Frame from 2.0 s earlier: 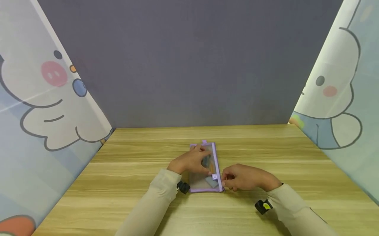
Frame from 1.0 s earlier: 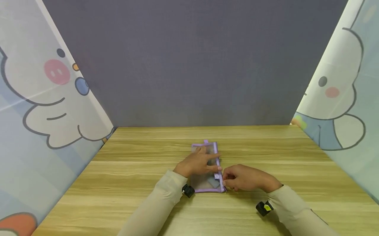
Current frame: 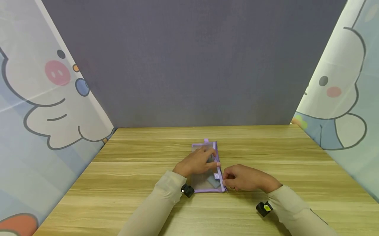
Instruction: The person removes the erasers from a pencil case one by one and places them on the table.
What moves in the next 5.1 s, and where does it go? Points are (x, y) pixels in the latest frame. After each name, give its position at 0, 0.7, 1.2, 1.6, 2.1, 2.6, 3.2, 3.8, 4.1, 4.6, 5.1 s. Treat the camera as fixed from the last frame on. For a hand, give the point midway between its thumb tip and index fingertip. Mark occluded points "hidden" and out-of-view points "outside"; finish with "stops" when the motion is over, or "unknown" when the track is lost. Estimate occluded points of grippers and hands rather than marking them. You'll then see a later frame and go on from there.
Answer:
left hand: (218, 165) (222, 163) (219, 164) (217, 163) (212, 160) (211, 160) (208, 154) (207, 154) (207, 159) (208, 161) (208, 162)
right hand: (225, 188) (225, 188) (225, 187) (223, 186) (222, 178) (222, 180) stops

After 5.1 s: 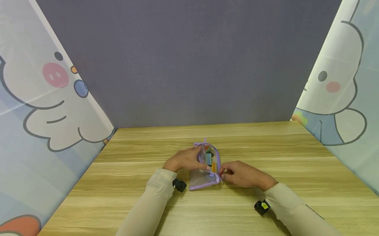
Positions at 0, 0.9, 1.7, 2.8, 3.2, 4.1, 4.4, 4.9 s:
right hand: (222, 180) (221, 180) (221, 178) (219, 164) (213, 162) (210, 155) stops

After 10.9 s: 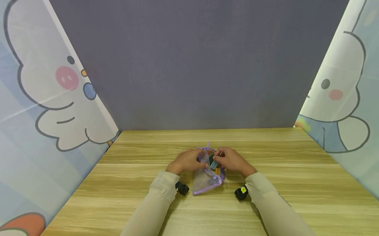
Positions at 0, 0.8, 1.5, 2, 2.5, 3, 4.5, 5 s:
pale blue-green eraser: (214, 164) (216, 165) (218, 163) (220, 158) (220, 156) (219, 154) (228, 153) (231, 152)
right hand: (215, 161) (217, 166) (219, 165) (220, 156) (220, 156) (220, 155) (229, 157) (232, 155)

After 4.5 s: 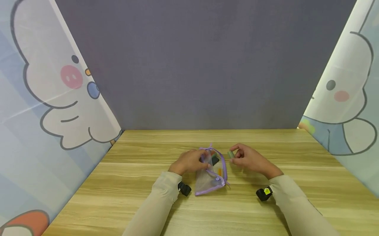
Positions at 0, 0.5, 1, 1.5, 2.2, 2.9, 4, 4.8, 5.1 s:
pale blue-green eraser: (231, 154) (234, 153) (236, 152) (240, 151) (244, 149) (248, 148) (258, 148) (261, 150) (262, 152)
right hand: (232, 158) (235, 156) (237, 155) (241, 154) (245, 152) (249, 151) (259, 151) (264, 154) (265, 154)

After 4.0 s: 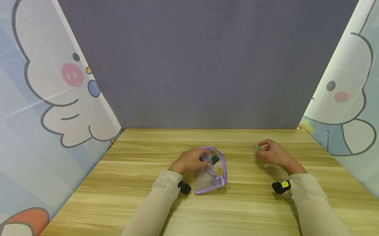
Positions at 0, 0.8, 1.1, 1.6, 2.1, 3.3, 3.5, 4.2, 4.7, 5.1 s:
pale blue-green eraser: (258, 148) (261, 150) (262, 152) (262, 152) (263, 153) (264, 154) stops
right hand: (259, 150) (264, 153) (265, 154) (266, 155) (266, 156) (267, 157) (266, 157) (265, 153) (254, 153) (243, 155)

